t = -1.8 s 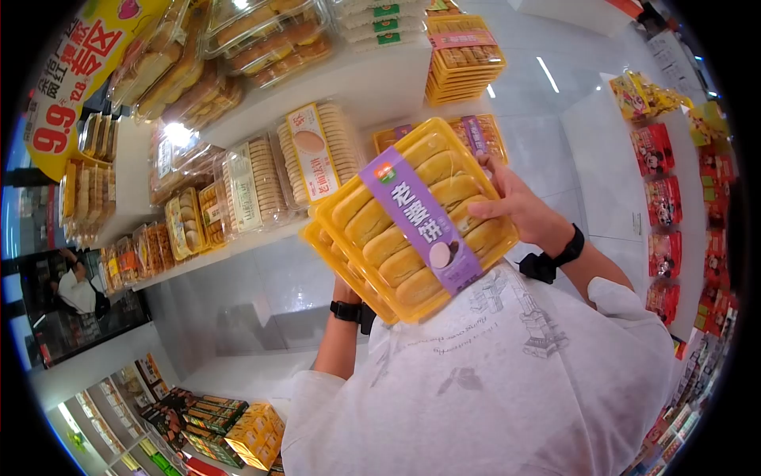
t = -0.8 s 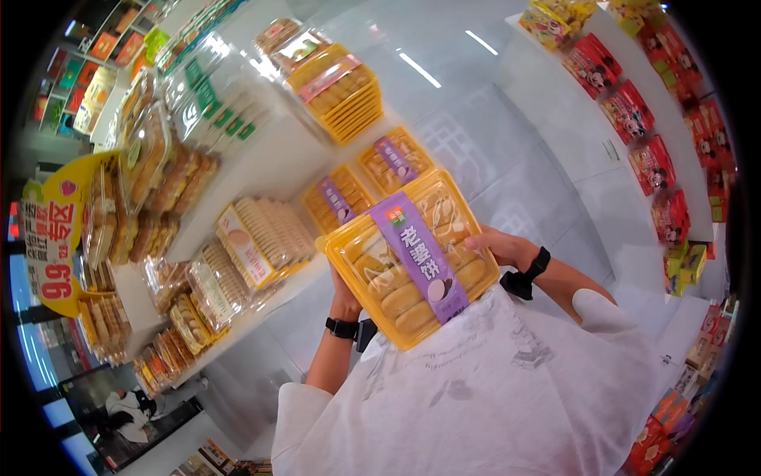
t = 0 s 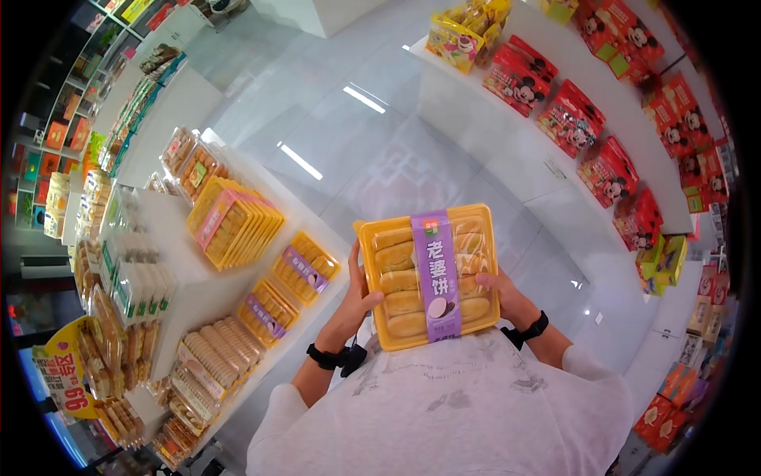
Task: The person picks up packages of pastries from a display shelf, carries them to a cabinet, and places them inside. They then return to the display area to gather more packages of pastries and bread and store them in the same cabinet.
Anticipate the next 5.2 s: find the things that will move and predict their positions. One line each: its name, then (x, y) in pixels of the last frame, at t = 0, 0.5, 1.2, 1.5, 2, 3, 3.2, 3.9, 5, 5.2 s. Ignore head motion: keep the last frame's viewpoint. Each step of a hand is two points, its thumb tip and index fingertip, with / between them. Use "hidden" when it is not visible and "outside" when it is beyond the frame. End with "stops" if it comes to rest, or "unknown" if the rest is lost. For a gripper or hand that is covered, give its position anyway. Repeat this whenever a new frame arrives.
stack of yellow pastry trays with purple labels: (429, 276) (364, 101) (275, 11) (236, 19) (183, 31) (116, 119) (108, 134) (102, 184) (180, 238) (185, 247)
left hand: (380, 285)/(364, 240) (319, 107)/(315, 109) (249, 21)/(247, 36) (218, 32)/(220, 43) (168, 45)/(171, 55) (113, 129)/(119, 131) (106, 143)/(113, 144) (104, 185)/(112, 190) (188, 229)/(192, 234) (189, 242)/(194, 246)
right hand: (476, 275)/(462, 247) (397, 82)/(389, 88) outside/(290, 9) (246, 3)/(248, 13) (189, 17)/(193, 28) (108, 114)/(115, 122) (100, 129)/(108, 137) (89, 185)/(101, 193) (156, 243)/(168, 244) (163, 250)/(172, 248)

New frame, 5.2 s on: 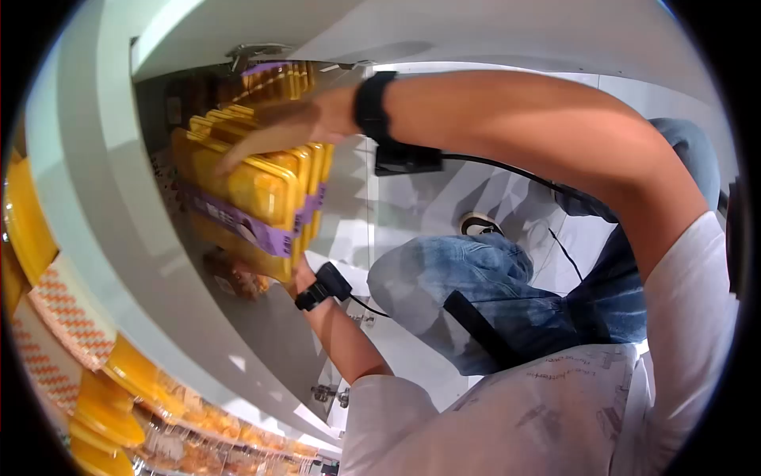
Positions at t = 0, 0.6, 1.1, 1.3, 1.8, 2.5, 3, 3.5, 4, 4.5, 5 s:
stack of yellow pastry trays with purple labels: (250, 190) (234, 155) (235, 138) (233, 139) (229, 126) (220, 109) (208, 103) (209, 101) (220, 111) hidden hidden
left hand: (233, 238)/(241, 207) (227, 186)/(235, 161) (212, 177)/(219, 153) (211, 178)/(219, 154) (206, 177)/(211, 145) (191, 138)/(197, 112) (194, 130)/(200, 98) (195, 142)/(216, 106) (294, 171)/(307, 188) (399, 294)/(401, 302) (451, 468)/(455, 462)
right hand: (221, 172)/(243, 180) (187, 128)/(195, 112) (245, 73)/(243, 79) (278, 98)/(285, 74) (276, 116)/(282, 85) (294, 137)/(292, 103) (281, 110)/(280, 106) (309, 95)/(304, 82) (384, 107)/(380, 103) (490, 184)/(490, 182) (584, 462)/(584, 463)

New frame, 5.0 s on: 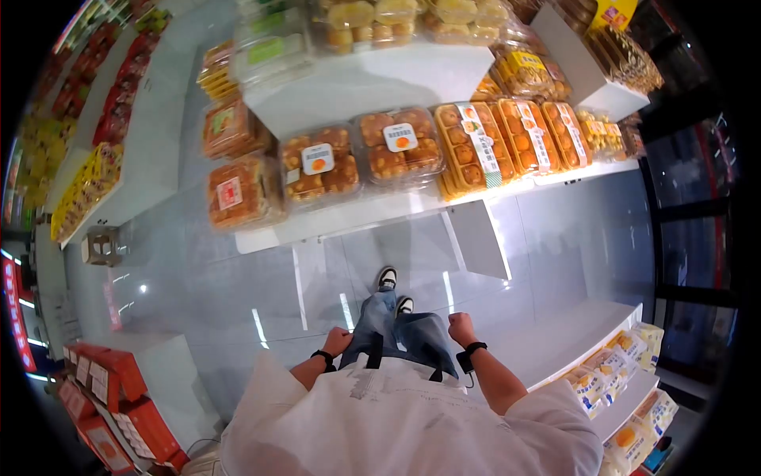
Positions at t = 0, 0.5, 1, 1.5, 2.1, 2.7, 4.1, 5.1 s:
yellow pastry tray with purple label: hidden hidden hidden hidden (270, 30) (270, 30) (285, 20) outside
left hand: (353, 334)/(347, 338) (292, 374)/(295, 381) (234, 389)/(234, 391) (168, 330)/(175, 336) (128, 236)/(132, 237) (163, 98)/(164, 101) (294, 36)/(296, 33) (187, 18)/(194, 13)
right hand: (453, 322)/(453, 323) (412, 352)/(414, 352) (344, 378)/(348, 377) (276, 346)/(280, 349) (213, 266)/(215, 272) (178, 141)/(181, 143) (155, 115)/(156, 121) (175, 25)/(189, 24)

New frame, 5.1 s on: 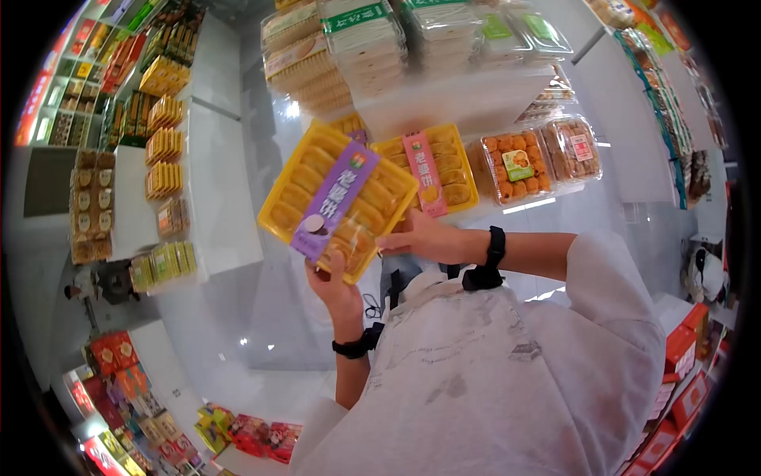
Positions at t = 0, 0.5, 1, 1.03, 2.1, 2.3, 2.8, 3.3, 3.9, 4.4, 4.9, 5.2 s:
yellow pastry tray with purple label: (338, 200) (419, 178) (413, 173) (412, 173) (417, 169) (429, 181) (631, 296) (681, 283) (704, 190) (690, 100) (631, 41) (590, 29)
stack of yellow pastry trays with pink labels: (428, 170) (428, 170) (428, 170) (428, 170) (430, 185) (435, 199) (573, 278) (653, 282) (695, 198) (675, 115) (624, 61) (586, 50)
left hand: (337, 250)/(322, 241) (339, 221)/(363, 216) (392, 186)/(379, 187) (393, 186)/(379, 188) (403, 177)/(389, 165) (407, 191)/(391, 172) (574, 271)/(565, 244) (670, 265)/(664, 245) (703, 178)/(692, 165) (678, 104)/(665, 95) (623, 57)/(612, 56) (585, 47)/(574, 50)
right hand: (383, 245)/(373, 223) (457, 171)/(447, 156) (446, 162)/(460, 146) (446, 163)/(462, 145) (458, 158)/(457, 152) (472, 175)/(472, 164) (624, 284)/(612, 264) (674, 293)/(666, 285) (708, 203)/(702, 199) (685, 104)/(677, 102) (629, 41)/(620, 44) (584, 29)/(575, 31)

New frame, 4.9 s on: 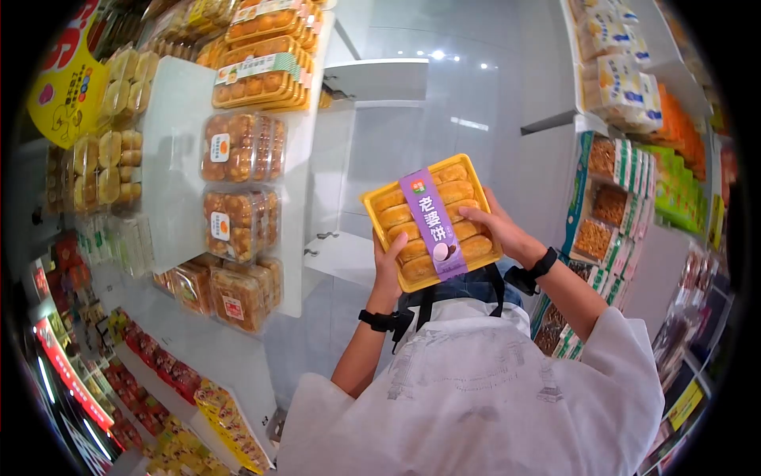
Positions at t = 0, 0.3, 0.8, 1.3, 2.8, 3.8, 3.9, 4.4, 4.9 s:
yellow pastry tray with purple label: (432, 223) (389, 154) (338, 140) (325, 138) (309, 127) (301, 114) (304, 105) (303, 95) (292, 98)
stack of yellow pastry trays with pink labels: (432, 232) (396, 161) (345, 143) (335, 148) (321, 132) stops
left hand: (406, 233)/(395, 215) (374, 170)/(363, 166) (329, 152)/(330, 151) (315, 151)/(318, 150) (310, 140)/(309, 146) (297, 135)/(286, 128) (300, 124)/(290, 117) (307, 104)/(303, 96) (285, 107)/(290, 105)
right hand: (464, 206)/(467, 189) (403, 131)/(406, 124) (342, 124)/(346, 124) (323, 132)/(330, 128) (327, 127)/(332, 120) (339, 141)/(335, 142) (342, 143)/(338, 144) (354, 140)/(351, 140) (357, 142)/(354, 143)

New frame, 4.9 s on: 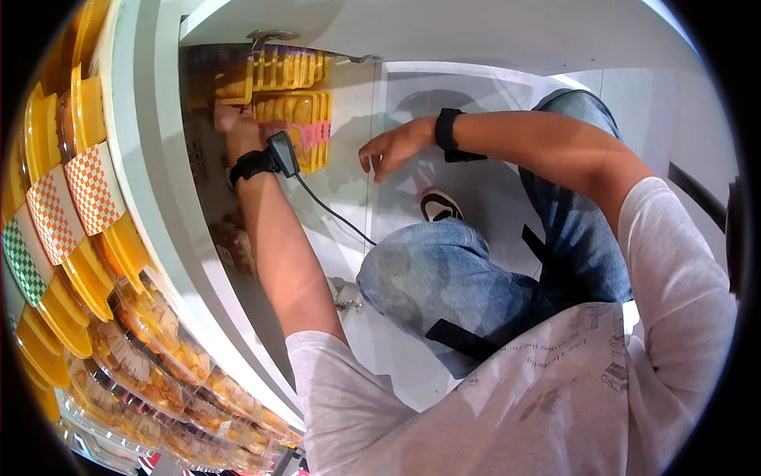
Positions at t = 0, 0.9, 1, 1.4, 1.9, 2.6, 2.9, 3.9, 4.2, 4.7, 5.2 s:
left hand: (215, 95)/(224, 87) (245, 157)/(258, 160) (277, 187)/(283, 188) (353, 287)/(350, 284) (384, 387)/(390, 391) outside outside outside (356, 475)/outside (287, 445)/(286, 446) (200, 403)/(200, 399)
right hand: (378, 180)/(371, 171) (406, 180)/(403, 174) (412, 182)/(411, 179) (470, 224)/(469, 222) (597, 213)/(600, 214) (643, 425)/(643, 422) (577, 470)/(590, 466) (392, 459)/(396, 454) (321, 462)/(326, 461) (275, 441)/(281, 443) (184, 405)/(189, 397)

